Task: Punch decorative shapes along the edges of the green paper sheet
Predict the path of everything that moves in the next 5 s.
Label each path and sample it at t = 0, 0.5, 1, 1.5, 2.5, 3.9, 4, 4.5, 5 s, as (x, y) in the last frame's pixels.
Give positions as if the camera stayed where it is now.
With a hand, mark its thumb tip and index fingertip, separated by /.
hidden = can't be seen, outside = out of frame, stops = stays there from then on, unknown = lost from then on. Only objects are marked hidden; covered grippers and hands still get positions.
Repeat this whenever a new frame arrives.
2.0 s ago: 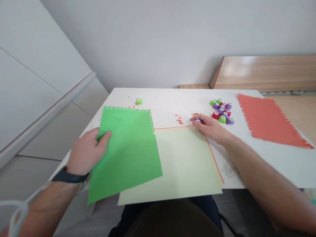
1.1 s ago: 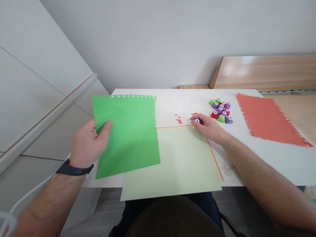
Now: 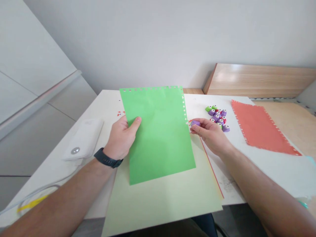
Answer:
purple one-eyed craft punch: (195, 124) (193, 126) (192, 127) (192, 128) (191, 129) (190, 133) stops
right hand: (193, 126)/(193, 121) (192, 127)/(190, 124) (193, 127)/(189, 125) (192, 129)/(189, 126) (192, 130)/(189, 126) (186, 136)/(188, 132) (186, 136)/(187, 132) (186, 135)/(186, 130) (186, 137)/(185, 132)

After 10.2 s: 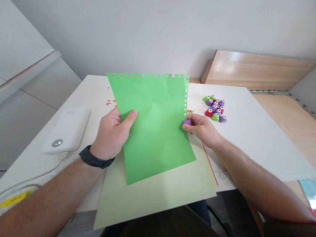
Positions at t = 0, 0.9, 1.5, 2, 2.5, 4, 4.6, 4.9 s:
bright green paper sheet: (156, 126) (157, 122) (158, 126) (158, 131) (157, 133) (158, 127) (157, 126) (159, 128)
left hand: (138, 110)/(138, 106) (141, 116)/(123, 101) (147, 120)/(130, 103) (147, 120)/(131, 105) (147, 123)/(132, 104) (188, 127)/(179, 129) (147, 116)/(138, 106) (144, 117)/(131, 104)
right hand: (181, 126)/(184, 124) (183, 124)/(185, 125) (182, 126)/(185, 126) (181, 127)/(184, 127) (180, 128)/(183, 127) (180, 127)/(181, 125) (181, 124)/(183, 123) (185, 119)/(185, 124)

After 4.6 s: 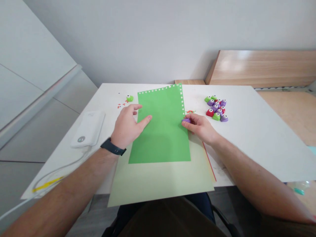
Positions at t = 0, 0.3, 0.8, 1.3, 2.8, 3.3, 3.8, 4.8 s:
left hand: (151, 117)/(143, 108) (148, 118)/(138, 107) (150, 119)/(141, 109) (150, 119)/(141, 110) (142, 113)/(140, 114) stops
right hand: (181, 123)/(183, 123) (184, 118)/(185, 124) (187, 114)/(186, 123) (188, 115)/(186, 121) (186, 120)/(187, 123) (188, 121)/(188, 122) (188, 120)/(188, 122) (187, 119)/(188, 122)

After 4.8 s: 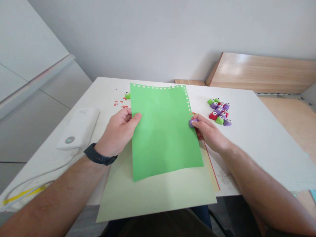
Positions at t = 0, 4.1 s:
bright green paper sheet: (163, 127) (143, 136)
purple one-eyed craft punch: (193, 123) (181, 132)
right hand: (191, 122)/(192, 125) (178, 131)/(183, 130)

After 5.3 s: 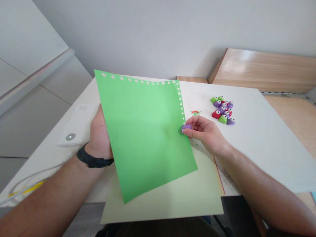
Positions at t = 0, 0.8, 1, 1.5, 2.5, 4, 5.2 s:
left hand: (115, 96)/(132, 98) (136, 106)/(143, 101) (138, 109)/(144, 102) (136, 108)/(137, 101) (136, 107)/(136, 100) (137, 109)/(136, 103) (135, 107)/(132, 100)

